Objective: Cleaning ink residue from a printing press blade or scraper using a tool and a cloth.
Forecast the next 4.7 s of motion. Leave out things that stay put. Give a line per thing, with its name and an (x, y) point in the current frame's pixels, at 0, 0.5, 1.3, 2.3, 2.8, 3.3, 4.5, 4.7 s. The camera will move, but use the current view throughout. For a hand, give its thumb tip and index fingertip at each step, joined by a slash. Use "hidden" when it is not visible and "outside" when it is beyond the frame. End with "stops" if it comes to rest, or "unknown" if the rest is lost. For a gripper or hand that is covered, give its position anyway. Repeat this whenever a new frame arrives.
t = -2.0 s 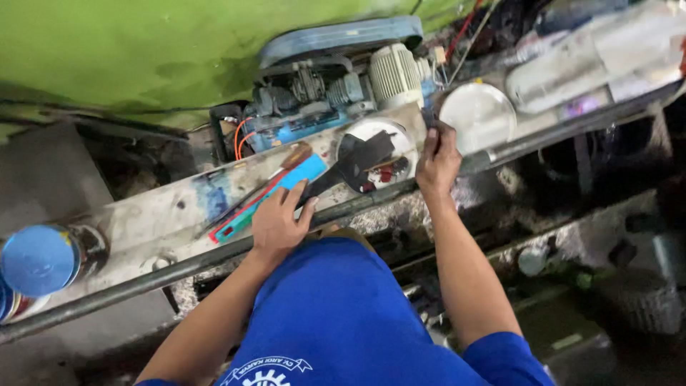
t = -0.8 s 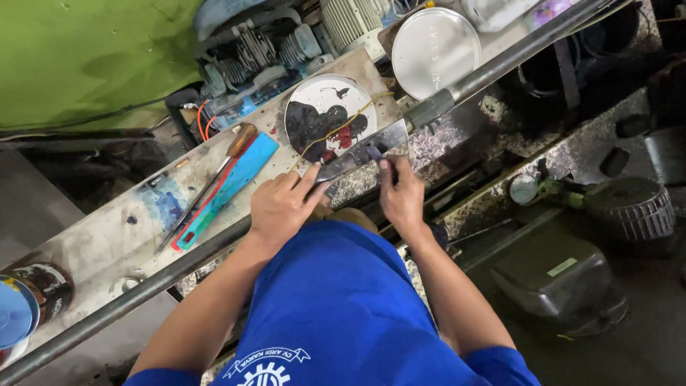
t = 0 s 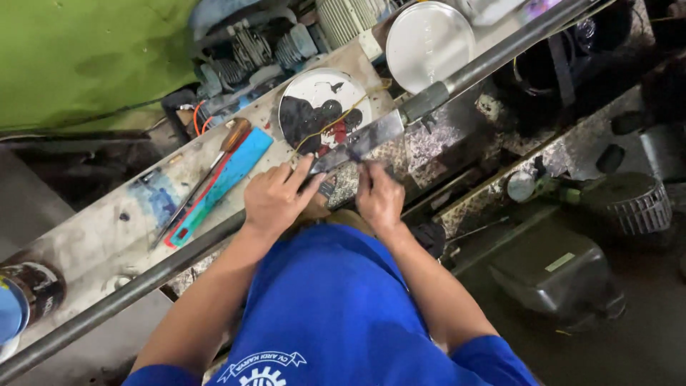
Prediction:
small gray abrasive pad: (359, 158) (361, 152) (361, 151) (368, 134) (347, 138) (337, 144) (353, 137) (375, 127)
left hand: (319, 182)/(310, 160) (319, 179)/(307, 160) (318, 183)/(301, 162) (318, 184)/(300, 167) stops
right hand: (361, 169)/(364, 167) (356, 169)/(359, 166) (365, 163)/(370, 171) (366, 146)/(360, 126) (358, 150)/(352, 130) (351, 157)/(346, 134) (355, 149)/(343, 138) (386, 133)/(385, 114)

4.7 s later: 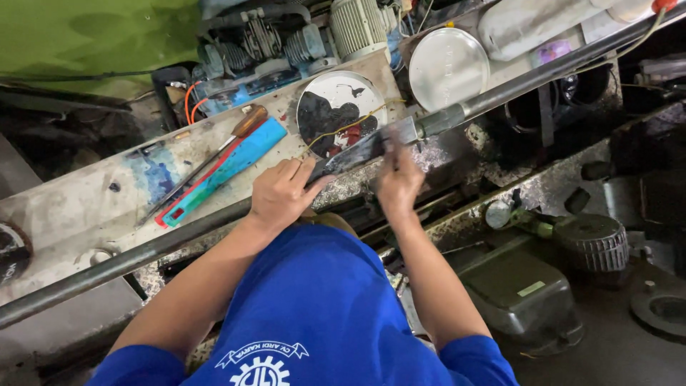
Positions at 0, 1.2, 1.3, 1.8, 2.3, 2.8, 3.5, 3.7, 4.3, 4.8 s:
small gray abrasive pad: (390, 138) (377, 140) (394, 142) (406, 131) (406, 135) (362, 148) (374, 149) (383, 135) (362, 148) (387, 146)
right hand: (399, 145)/(403, 127) (392, 152)/(391, 132) (383, 158)/(380, 138) (400, 143)/(401, 122) (400, 150)/(394, 137) (376, 160)/(380, 139) (382, 155)/(385, 133) (383, 155)/(382, 135) (370, 160)/(371, 136) (376, 164)/(372, 145)

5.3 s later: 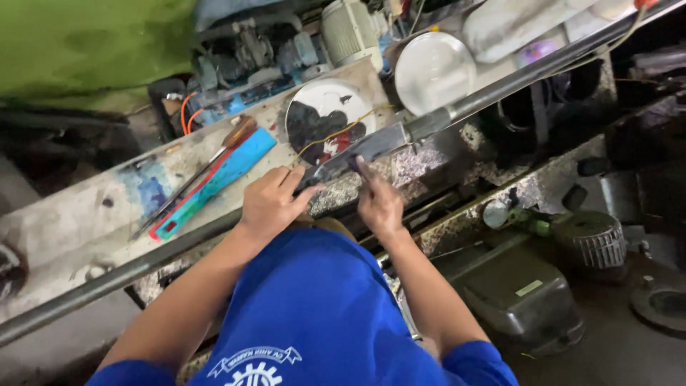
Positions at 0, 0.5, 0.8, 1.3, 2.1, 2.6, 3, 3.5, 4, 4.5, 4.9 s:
metal putty knife with black handle: (345, 161) (344, 162) (344, 163) (344, 164) (350, 154) (342, 144) (346, 153) (351, 166) (351, 167) (349, 169) (347, 157)
small gray abrasive pad: (355, 163) (376, 149) (398, 137) (362, 154) (410, 143) (409, 137) (409, 144) (405, 142) (368, 158) (362, 159) (374, 144)
left hand: (318, 192)/(303, 172) (319, 195)/(303, 174) (318, 193)/(301, 173) (317, 193)/(304, 172) (315, 179)/(301, 168) (311, 165)/(306, 166) (317, 187)/(305, 164) (319, 194)/(315, 169) (319, 192)/(314, 169) stops
right hand: (371, 176)/(364, 156) (386, 165)/(383, 144) (391, 158)/(389, 136) (383, 161)/(379, 148) (411, 160)/(416, 140) (410, 156)/(421, 134) (416, 159)/(424, 139) (403, 156)/(412, 136) (377, 168)/(376, 148) (377, 171)/(374, 149) (377, 162)/(379, 139)

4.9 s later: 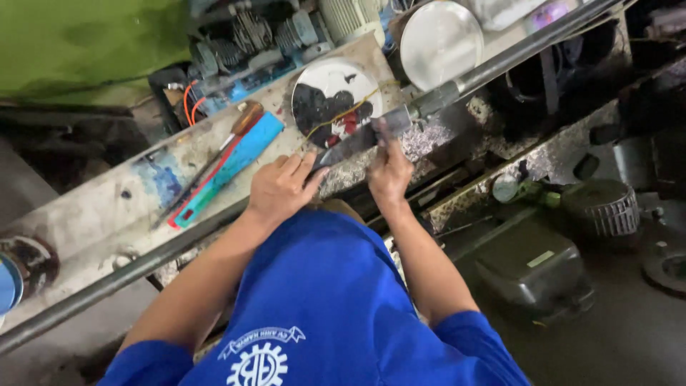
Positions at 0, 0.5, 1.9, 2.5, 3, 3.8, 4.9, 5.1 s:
small gray abrasive pad: (378, 129) (344, 145) (391, 126) (403, 120) (405, 121) (371, 142) (336, 159) (402, 122)
right hand: (383, 147)/(383, 123) (352, 164)/(342, 140) (390, 144)/(388, 118) (407, 137)/(406, 116) (405, 142)/(407, 118) (364, 168)/(353, 147) (349, 179)/(336, 160) (410, 135)/(412, 115)

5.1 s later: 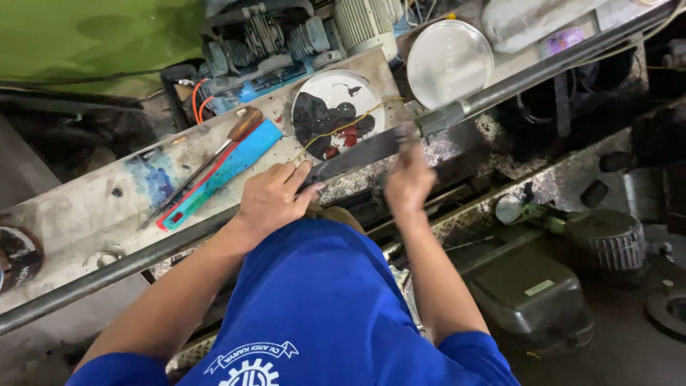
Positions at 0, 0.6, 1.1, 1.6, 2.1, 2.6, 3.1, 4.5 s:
metal putty knife with black handle: (347, 160) (352, 157) (352, 159) (351, 160) (351, 159) (329, 158) (326, 141) (325, 141)
small gray abrasive pad: (405, 133) (361, 149) (374, 156) (377, 144) (451, 129) (432, 145) (400, 148) (388, 152)
left hand: (319, 191)/(309, 165) (322, 191)/(311, 166) (321, 191)/(312, 167) (321, 187)/(309, 166) (318, 189)/(311, 166) (306, 168)/(297, 141) (306, 151)/(287, 128) (310, 148)/(294, 123)
right hand: (412, 146)/(415, 126) (382, 165)/(380, 168) (387, 163)/(382, 153) (375, 166)/(370, 152) (454, 146)/(464, 131) (432, 146)/(427, 150) (403, 149)/(403, 149) (395, 150)/(396, 151)

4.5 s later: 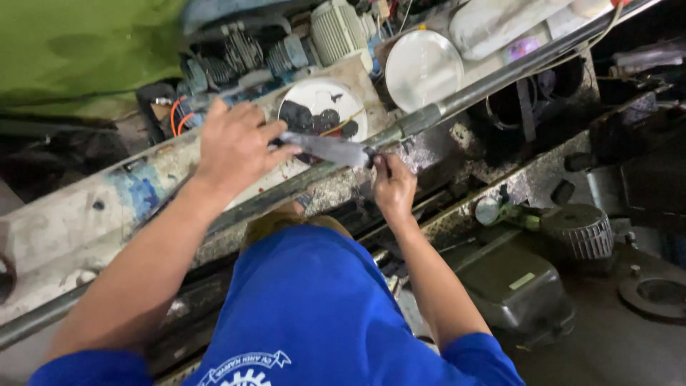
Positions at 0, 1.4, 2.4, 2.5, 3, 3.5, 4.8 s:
metal putty knife with black handle: (311, 145) (315, 144) (317, 143) (319, 143) (318, 144) (317, 141) (340, 165)
small gray abrasive pad: (372, 155) (375, 152) (378, 150) (374, 155) (386, 151) (382, 147) (404, 148)
left hand: (297, 152)/(280, 128) (298, 154)/(279, 130) (297, 152)/(279, 133) (296, 152)/(280, 130) (298, 153)/(281, 132) (301, 152)/(283, 131) (314, 186)/(307, 184)
right hand: (379, 153)/(380, 155) (378, 157)/(381, 154) (383, 156)/(387, 160) (381, 159)/(382, 155) (387, 164)/(385, 162) (387, 154)/(389, 149) (400, 159)/(396, 164)

